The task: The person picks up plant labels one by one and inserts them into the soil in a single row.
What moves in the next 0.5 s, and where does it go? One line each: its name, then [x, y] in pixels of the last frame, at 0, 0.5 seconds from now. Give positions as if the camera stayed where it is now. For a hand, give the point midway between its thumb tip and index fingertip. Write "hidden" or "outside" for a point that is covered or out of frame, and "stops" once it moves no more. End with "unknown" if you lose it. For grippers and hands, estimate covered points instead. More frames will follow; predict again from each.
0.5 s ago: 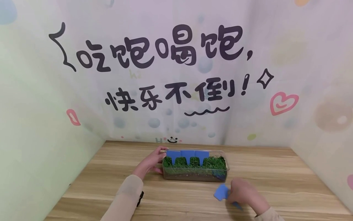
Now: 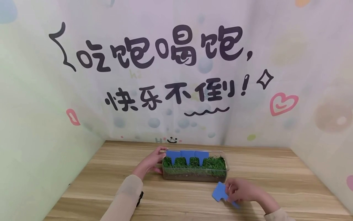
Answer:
blue T-shaped plant label: [222, 193] [225, 170]
right hand: [226, 196] [225, 176]

